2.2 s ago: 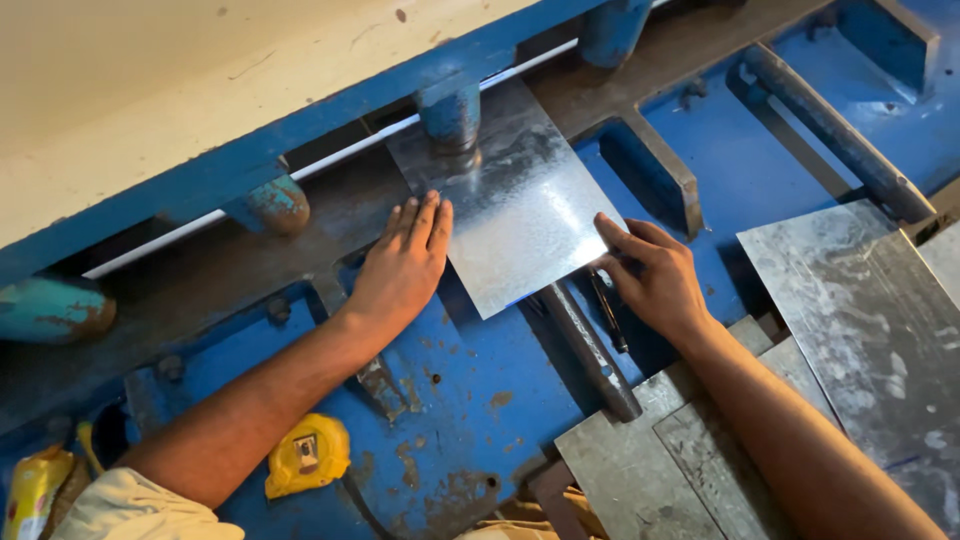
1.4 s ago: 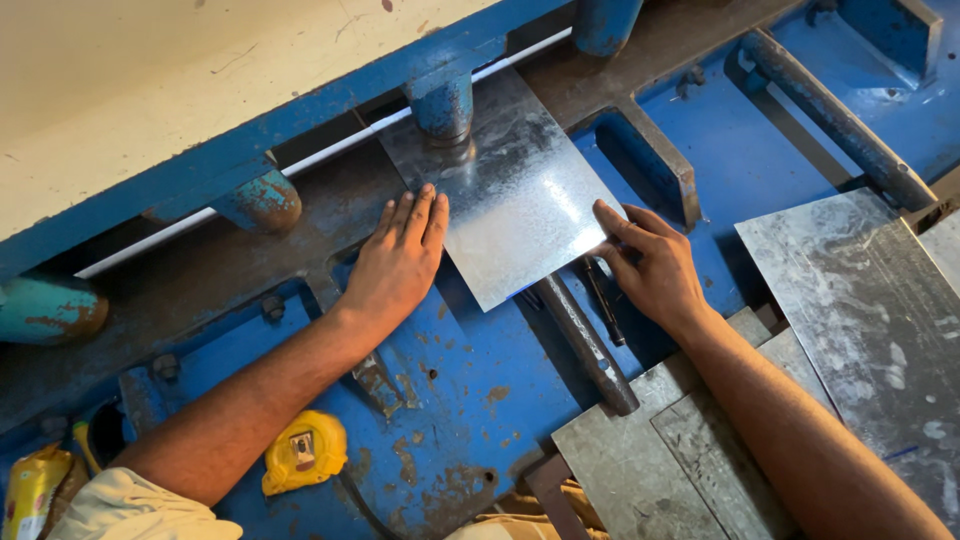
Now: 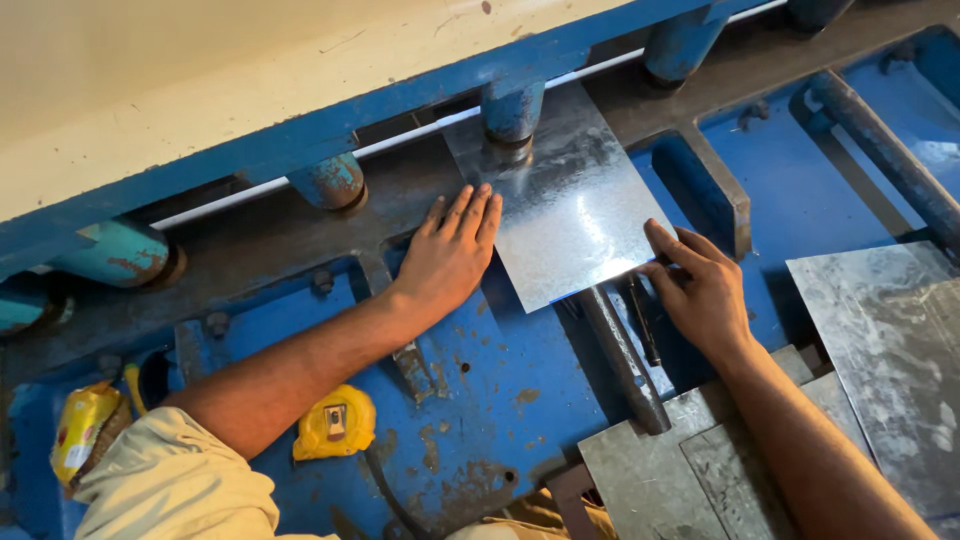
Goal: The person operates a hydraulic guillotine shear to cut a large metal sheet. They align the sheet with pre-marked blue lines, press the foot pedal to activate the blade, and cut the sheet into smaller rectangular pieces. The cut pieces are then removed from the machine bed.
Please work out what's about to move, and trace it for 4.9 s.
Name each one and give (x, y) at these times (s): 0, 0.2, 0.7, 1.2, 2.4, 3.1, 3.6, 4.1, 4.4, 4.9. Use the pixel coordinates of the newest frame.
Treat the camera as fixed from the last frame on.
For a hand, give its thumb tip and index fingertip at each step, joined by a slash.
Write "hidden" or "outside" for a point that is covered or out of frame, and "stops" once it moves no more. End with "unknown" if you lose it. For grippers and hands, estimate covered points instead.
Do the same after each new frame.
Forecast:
long metal sheet with blue marks: (900, 375) (900, 375) (900, 375) (900, 375) (900, 375) outside outside outside (769, 500) (698, 442)
left hand: (479, 241)/(492, 196) (480, 241)/(492, 196) (482, 239)/(495, 195) (542, 314)/(502, 239) (461, 305)/(460, 314) (846, 310)/(880, 304) (737, 300)/(766, 290) (651, 288)/(674, 277) (544, 239)/(557, 225) (508, 247)/(525, 225)
right hand: (645, 263)/(651, 220) (644, 263)/(651, 219) (644, 267)/(651, 221) (651, 258)/(638, 226) outside outside unknown

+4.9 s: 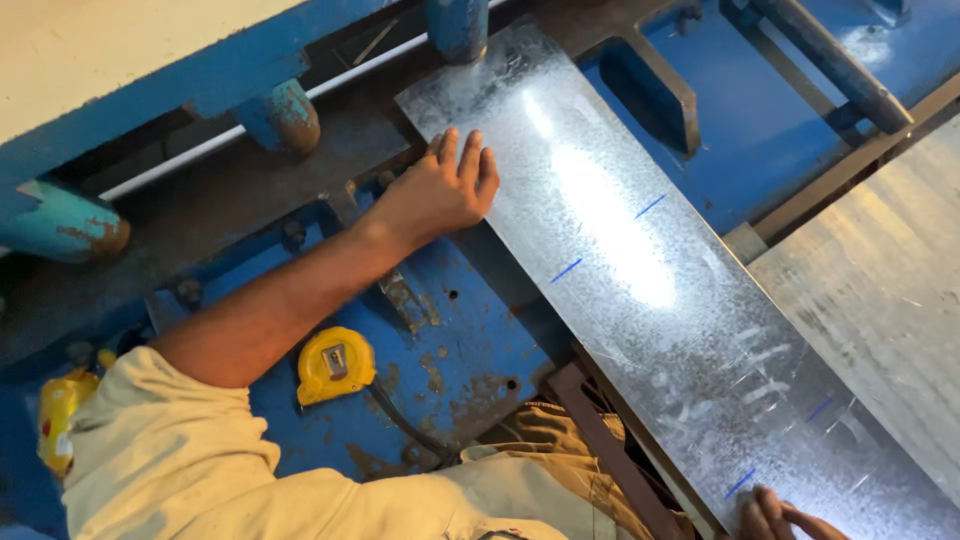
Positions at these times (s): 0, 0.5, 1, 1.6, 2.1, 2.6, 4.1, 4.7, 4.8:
long metal sheet with blue marks: (667, 307) (645, 307) (652, 284) (632, 249) (620, 234) (609, 230) (616, 235) (606, 227) (605, 227)
left hand: (468, 171)/(483, 146) (454, 164)/(463, 143) (450, 227)/(502, 174) (456, 175)/(460, 130) (466, 179)/(461, 123) (462, 168)/(460, 118) (456, 164)/(454, 117) stops
right hand: (745, 483)/(778, 471) (712, 516)/(726, 495) (648, 425)/(651, 402) (558, 289)/(550, 264) (730, 247)/(745, 188) (700, 256)/(714, 213) (695, 262)/(705, 216) (700, 249)/(707, 215) (700, 249)/(706, 216)

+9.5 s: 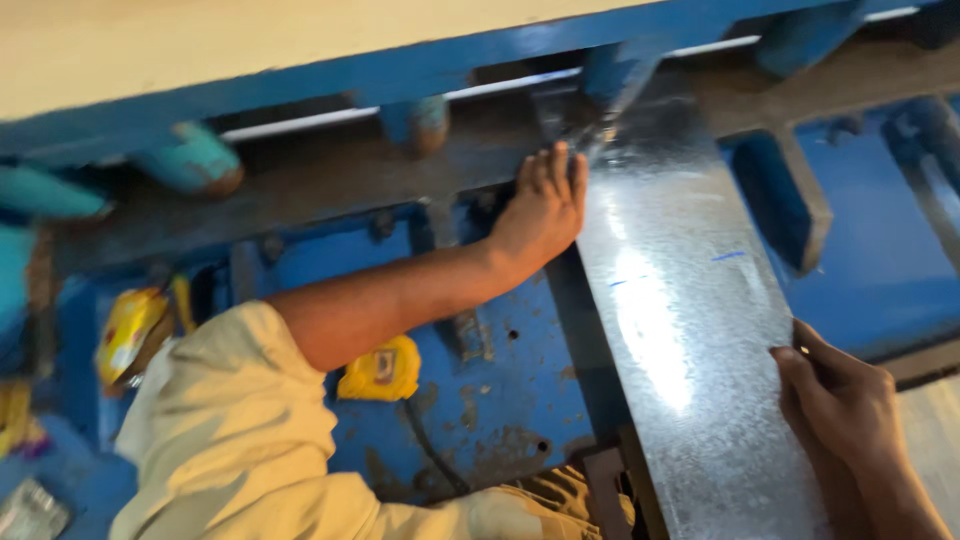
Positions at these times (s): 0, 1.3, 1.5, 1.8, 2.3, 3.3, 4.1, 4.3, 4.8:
long metal sheet with blue marks: (684, 300) (689, 307) (690, 310) (693, 310) (695, 310) (690, 336) (681, 328) (677, 325) (678, 320)
left hand: (561, 193)/(574, 153) (554, 225)/(573, 199) (553, 225)/(573, 199) (554, 225)/(574, 198) (554, 224)/(574, 198) (587, 233)/(595, 213) (547, 188)/(565, 153) (543, 186)/(561, 150) (542, 186)/(558, 149)
right hand: (787, 353)/(798, 324) (786, 357)/(801, 318) (785, 357)/(801, 318) (788, 358)/(804, 320) (788, 354)/(806, 312) (746, 205)/(786, 167) (779, 323)/(767, 331) (774, 320)/(762, 337) (778, 319)/(768, 347)

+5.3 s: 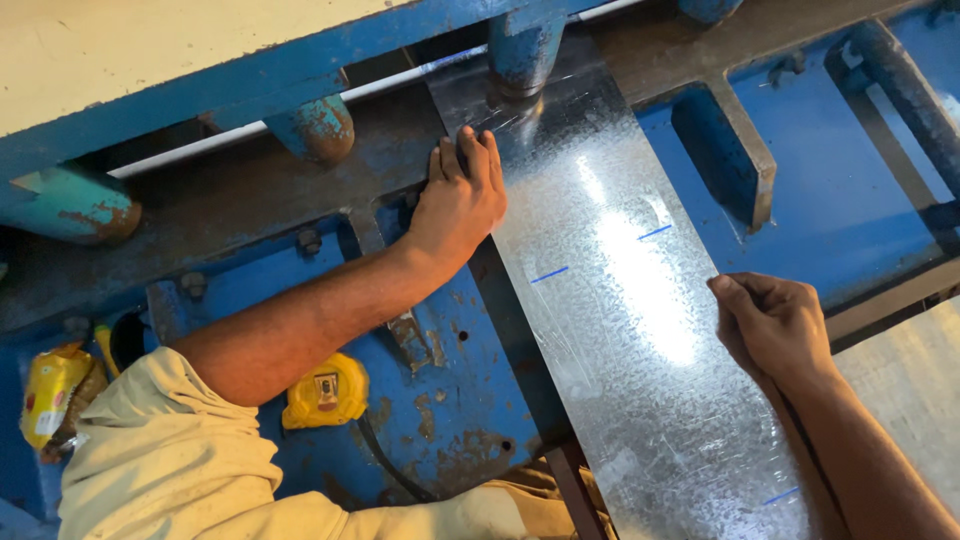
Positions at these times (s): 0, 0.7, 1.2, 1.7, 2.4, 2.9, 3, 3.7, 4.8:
left hand: (471, 174)/(483, 133) (470, 173)/(482, 133) (469, 170)/(483, 131) (469, 170)/(481, 132) (465, 170)/(479, 131) (477, 233)/(485, 197) (478, 232)/(485, 199) (480, 228)/(482, 201) (475, 221)/(490, 187)
right hand: (720, 280)/(713, 306) (722, 282)/(716, 311) (719, 279)/(717, 311) (716, 277)/(713, 309) (714, 277)/(703, 295) (715, 284)/(710, 283) (716, 284)/(712, 282) (716, 284)/(705, 291) (656, 207)/(666, 226)

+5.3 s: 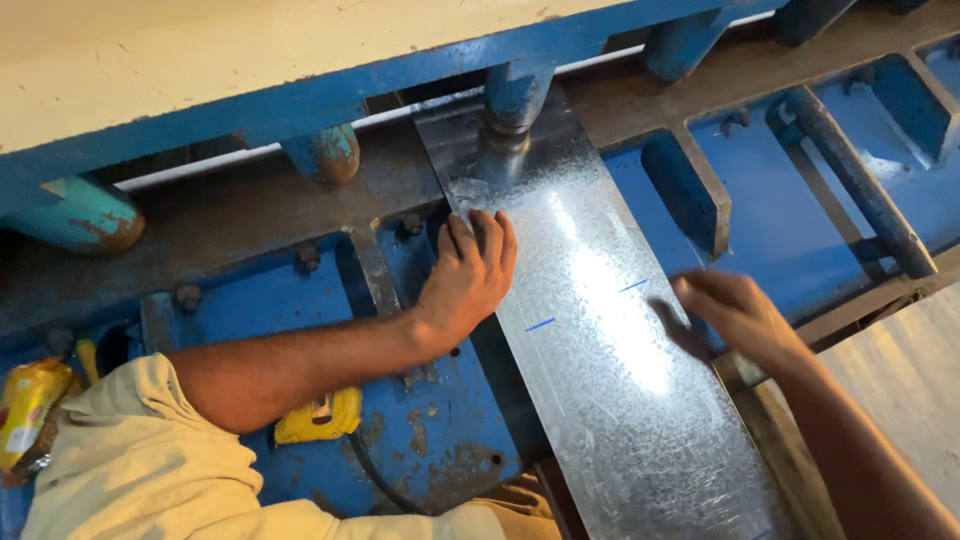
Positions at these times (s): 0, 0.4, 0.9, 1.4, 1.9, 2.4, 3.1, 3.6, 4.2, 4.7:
left hand: (485, 244)/(493, 209) (476, 228)/(487, 187) (473, 229)/(469, 199) (472, 230)/(469, 201) (470, 229)/(472, 195) (469, 227)/(471, 194) (470, 228)/(463, 198) stops
right hand: (673, 280)/(670, 293) (669, 289)/(662, 309) (674, 296)/(657, 295) (675, 298)/(656, 296) (662, 299)/(653, 296) (659, 299)/(647, 298) (665, 298)/(653, 295) stops

